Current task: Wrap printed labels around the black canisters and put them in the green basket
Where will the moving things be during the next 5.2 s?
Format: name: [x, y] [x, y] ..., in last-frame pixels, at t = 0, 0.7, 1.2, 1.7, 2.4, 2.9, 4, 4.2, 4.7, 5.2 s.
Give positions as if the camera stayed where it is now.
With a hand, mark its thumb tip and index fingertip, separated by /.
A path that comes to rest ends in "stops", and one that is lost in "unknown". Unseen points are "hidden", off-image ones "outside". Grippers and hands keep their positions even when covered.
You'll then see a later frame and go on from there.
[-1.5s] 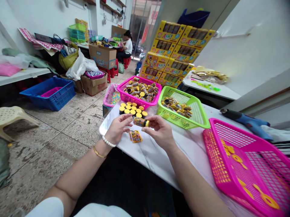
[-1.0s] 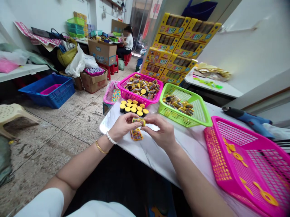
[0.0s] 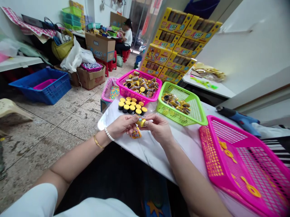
black canister with yellow lid: [144, 110] [144, 110] [144, 110] [144, 110] [144, 110] [144, 110] [147, 114] [148, 114] [144, 117] [144, 116]
yellow printed label sleeve: hidden hidden [136, 132] [145, 121] [140, 121] [134, 120] [135, 115] [137, 115] [136, 116] [142, 115]
left hand: [140, 116]/[139, 125] [140, 114]/[137, 123] [135, 131]/[133, 132] [139, 124]/[139, 120] [139, 122]/[138, 123] [136, 121]/[134, 123] [135, 114]/[134, 114] [134, 115]/[136, 113] [133, 114]/[133, 114] [134, 114]/[130, 110]
right hand: [144, 124]/[146, 120] [142, 126]/[142, 122] [170, 108]/[169, 108] [145, 117]/[144, 123] [144, 118]/[142, 125] [149, 110]/[149, 110] [149, 116]/[148, 112] [148, 115]/[149, 114] [142, 119]/[148, 116] [142, 121]/[149, 115]

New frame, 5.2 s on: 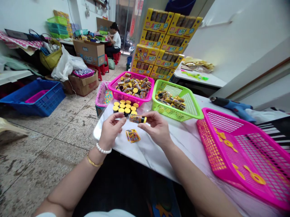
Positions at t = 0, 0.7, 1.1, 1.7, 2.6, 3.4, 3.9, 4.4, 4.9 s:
black canister with yellow lid: [139, 119] [133, 123] [130, 122] [130, 121] [173, 103] hidden hidden hidden hidden
yellow printed label sleeve: [136, 119] [132, 123] [130, 122] [130, 121] [173, 103] hidden hidden hidden hidden
yellow printed label sleeve: hidden hidden hidden hidden [131, 135] [131, 126] [133, 123] [127, 125] [123, 126]
left hand: [128, 118]/[124, 114] [133, 122]/[134, 119] [133, 122]/[131, 119] [134, 121]/[133, 120] [129, 128]/[128, 129] [131, 125]/[131, 128] [130, 123]/[130, 125] [128, 123]/[126, 125] [124, 124]/[121, 127]
right hand: [137, 125]/[143, 118] [135, 127]/[137, 121] [134, 128]/[134, 119] [136, 124]/[134, 116] [166, 107]/[172, 99] [134, 125]/[134, 119] [136, 120]/[138, 130] [128, 127]/[133, 136] [133, 118]/[139, 120]

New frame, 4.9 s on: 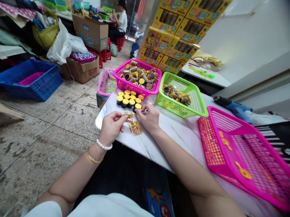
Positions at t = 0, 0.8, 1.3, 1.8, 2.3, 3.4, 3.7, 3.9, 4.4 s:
black canister with yellow lid: [137, 108] [134, 107] [132, 111] [129, 112] [127, 112] [128, 119] stops
yellow printed label sleeve: [129, 118] [123, 108] [124, 111] [127, 112] [127, 112] [127, 118] stops
left hand: [130, 116]/[125, 119] [120, 107]/[118, 108] [121, 108]/[119, 109] [124, 110]/[120, 104] [127, 108]/[125, 108] [127, 111]/[127, 117] [128, 109]/[126, 118] [128, 107]/[125, 120] [128, 108]/[127, 117]
right hand: [138, 110]/[143, 113] [139, 107]/[135, 105] [133, 112]/[132, 109] [132, 116]/[131, 109] [131, 114]/[130, 109] [132, 118]/[131, 115] [129, 121]/[130, 117] [129, 120]/[130, 116] [130, 118]/[131, 114]

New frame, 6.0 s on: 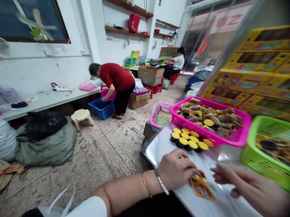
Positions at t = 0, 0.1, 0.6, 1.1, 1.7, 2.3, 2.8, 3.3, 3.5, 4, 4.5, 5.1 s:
yellow printed label sleeve: [198, 180] [198, 177] hidden hidden [202, 165] [196, 168] [193, 168] [189, 167] [189, 166] [189, 164] [187, 164] [182, 158]
right hand: [215, 164]/[214, 170] [209, 167]/[205, 172] unknown

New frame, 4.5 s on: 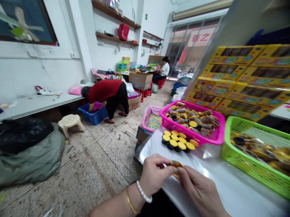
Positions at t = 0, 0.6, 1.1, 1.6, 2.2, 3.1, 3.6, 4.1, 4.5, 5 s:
black canister with yellow lid: [190, 147] [190, 148] [196, 156] [189, 156] [191, 157] [174, 160] [173, 157] [174, 157] [173, 165] [172, 165]
yellow printed label sleeve: [177, 166] [173, 161] [173, 155] [175, 153] [181, 156] [174, 160] [173, 158] [174, 157] [172, 164] [171, 164]
left hand: [179, 169]/[175, 166] [175, 158]/[171, 159] [172, 151]/[170, 152] [174, 150]/[172, 149] [179, 154]/[176, 154] [183, 165]/[179, 156] [179, 156]/[173, 151] [178, 158]/[173, 152] [180, 155]/[173, 161] [179, 153]/[170, 164]
right hand: [179, 170]/[177, 176] [194, 149]/[193, 147] [197, 159]/[198, 150] [195, 158]/[193, 154] [193, 161]/[198, 157] [184, 168]/[182, 162] [181, 165]/[181, 159] [182, 162]/[181, 160] [179, 173]/[176, 166] [176, 171]/[173, 164]

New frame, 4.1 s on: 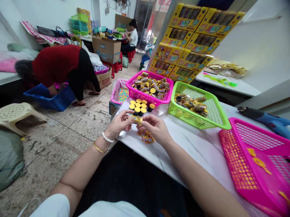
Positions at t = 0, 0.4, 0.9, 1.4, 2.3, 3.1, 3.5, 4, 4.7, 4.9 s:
black canister with yellow lid: [136, 120] [135, 126] [134, 127] [202, 99] hidden hidden hidden hidden hidden hidden
yellow printed label sleeve: [135, 120] [134, 126] [133, 127] [201, 100] hidden hidden hidden hidden hidden hidden
yellow printed label sleeve: [142, 132] [142, 132] [142, 132] [142, 132] [143, 130] [143, 121] [142, 122] [147, 123] [140, 125] [139, 126]
left hand: [137, 120]/[135, 116] [138, 116]/[135, 123] [138, 116]/[134, 127] [142, 122]/[137, 125] [143, 123]/[138, 123] [142, 117]/[138, 122] [139, 120]/[136, 120] [137, 131]/[139, 128] [138, 127]/[138, 126] [138, 127]/[136, 127]
right hand: [140, 122]/[141, 121] [138, 131]/[137, 126] [136, 130]/[134, 126] [197, 102]/[209, 90] [143, 126]/[143, 126] [142, 124]/[141, 112] [141, 123]/[141, 120] [145, 119]/[146, 128] [141, 123]/[145, 135] [139, 125]/[142, 135]

